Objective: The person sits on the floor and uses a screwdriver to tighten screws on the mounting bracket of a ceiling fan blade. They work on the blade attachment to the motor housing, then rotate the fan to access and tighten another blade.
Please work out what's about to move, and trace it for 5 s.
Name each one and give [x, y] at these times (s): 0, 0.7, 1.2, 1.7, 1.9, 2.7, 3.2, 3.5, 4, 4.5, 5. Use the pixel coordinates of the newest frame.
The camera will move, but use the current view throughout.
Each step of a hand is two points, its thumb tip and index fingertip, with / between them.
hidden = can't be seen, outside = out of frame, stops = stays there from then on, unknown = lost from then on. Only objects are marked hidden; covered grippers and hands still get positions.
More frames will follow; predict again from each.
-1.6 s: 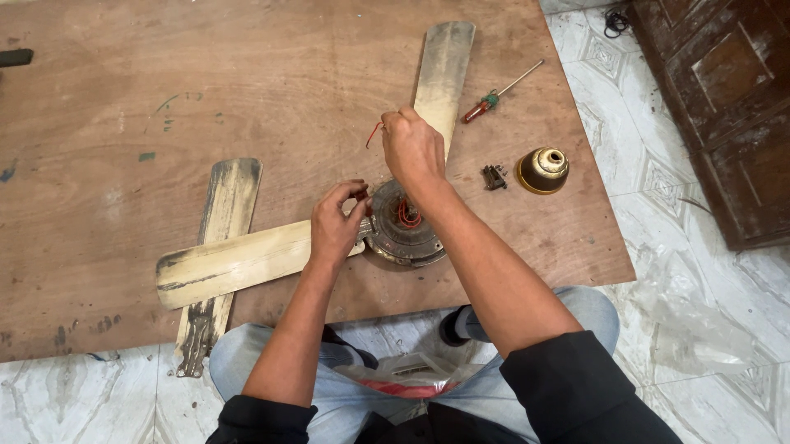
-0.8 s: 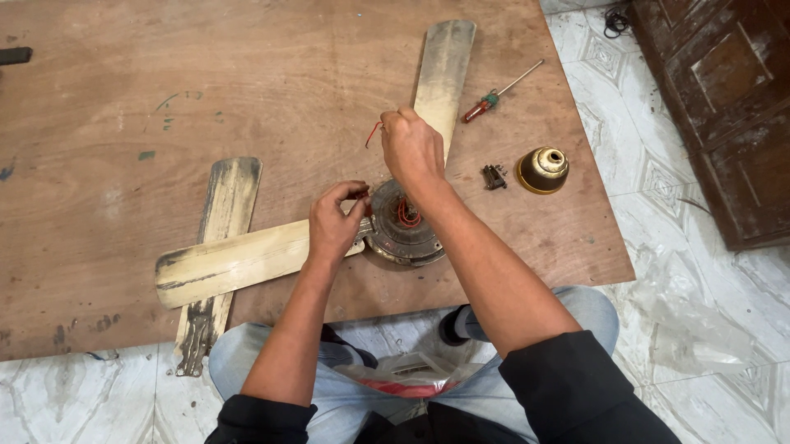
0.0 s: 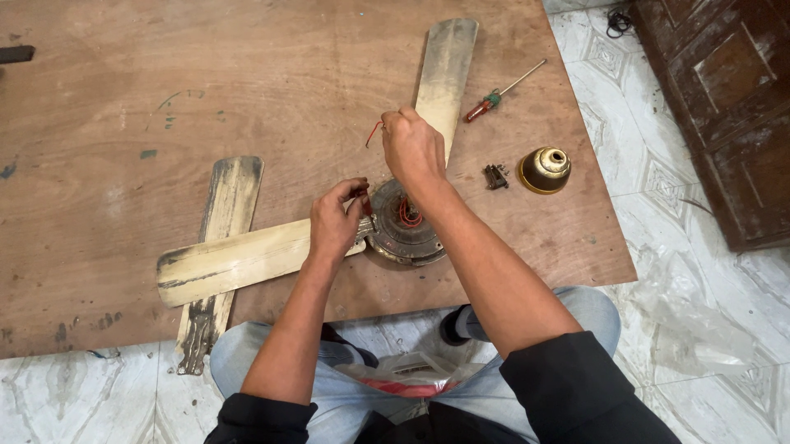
red-handled screwdriver: [367, 206] [369, 206] [365, 207] [348, 220] [331, 282] [323, 256] [328, 267] stops
left hand: [363, 197]/[363, 181] [369, 199]/[366, 187] [363, 198]/[363, 187] [330, 198]/[339, 185] [311, 230]/[310, 233] [307, 213]/[313, 215] [311, 226]/[315, 228] stops

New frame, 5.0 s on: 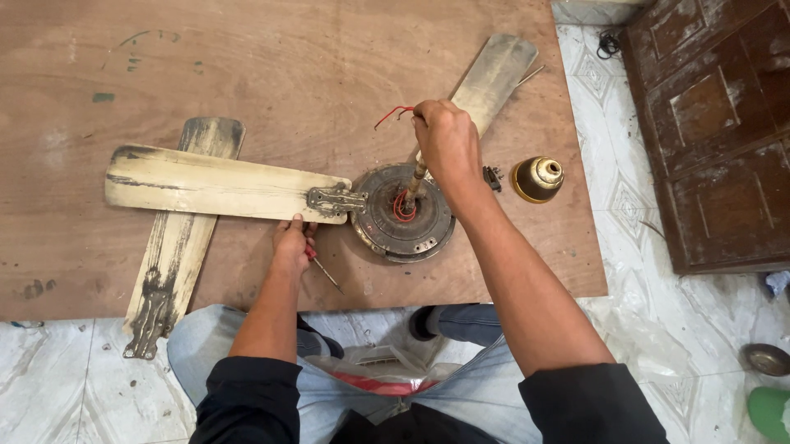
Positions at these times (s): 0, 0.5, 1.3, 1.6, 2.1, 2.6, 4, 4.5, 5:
red-handled screwdriver: [315, 259] [315, 262] [320, 203] [342, 195] [347, 207] [364, 190] stops
left hand: [298, 216]/[301, 216] [299, 216]/[300, 217] [304, 194]/[293, 176] [340, 189]/[332, 173] [348, 215]/[344, 193] [360, 183]/[355, 155] [372, 186]/[376, 166] [372, 185]/[376, 171] [369, 180]/[368, 165]

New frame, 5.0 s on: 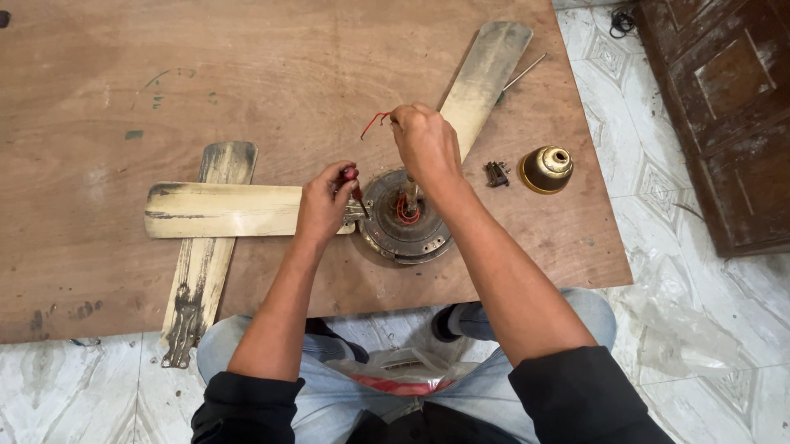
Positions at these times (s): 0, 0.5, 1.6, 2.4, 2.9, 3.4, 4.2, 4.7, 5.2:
ceiling fan with cream blades and downrod: [406, 216] [406, 216] [407, 214] [405, 215] [405, 215] [420, 219] [415, 210] [412, 200] [413, 198]
red-handled screwdriver: [357, 191] [361, 191] [359, 199] [351, 181] [344, 209] [350, 195] [359, 194] stops
left hand: [356, 181]/[354, 167] [352, 170]/[357, 183] [356, 170]/[356, 187] [369, 174]/[357, 178] [341, 189]/[333, 175] [318, 234]/[314, 248] [321, 243]/[320, 237] [326, 248]/[326, 241] [329, 248]/[329, 243]
right hand: [394, 125]/[394, 119] [392, 124]/[392, 118] [391, 125]/[391, 119] [365, 190]/[353, 158] [339, 213]/[315, 189] [353, 200]/[340, 185] [365, 197]/[356, 176] [372, 195]/[361, 175] [374, 195]/[364, 174]

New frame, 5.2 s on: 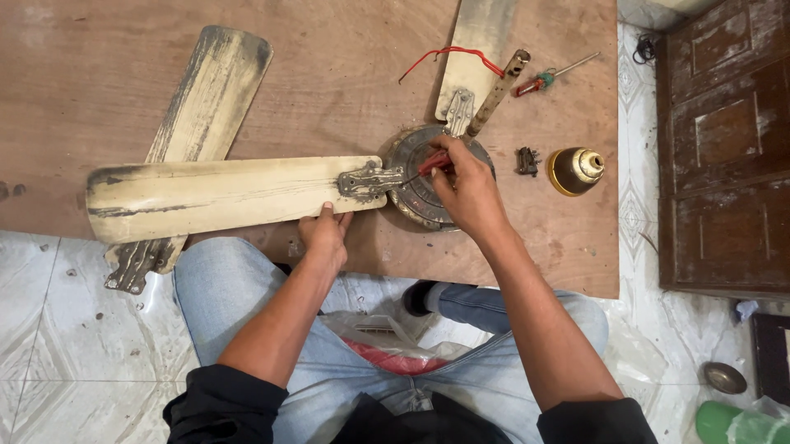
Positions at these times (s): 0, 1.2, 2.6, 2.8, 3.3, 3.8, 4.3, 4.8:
red-handled screwdriver: [426, 166] [424, 167] [421, 162] [422, 161] [417, 157] [413, 155] [418, 158] [407, 150]
right hand: [437, 173]/[435, 144] [434, 172]/[432, 141] [421, 166]/[422, 135] [423, 164]/[422, 110] [418, 158]/[418, 137] [410, 160]/[411, 136] [416, 162]/[414, 143] [412, 137]/[391, 119]

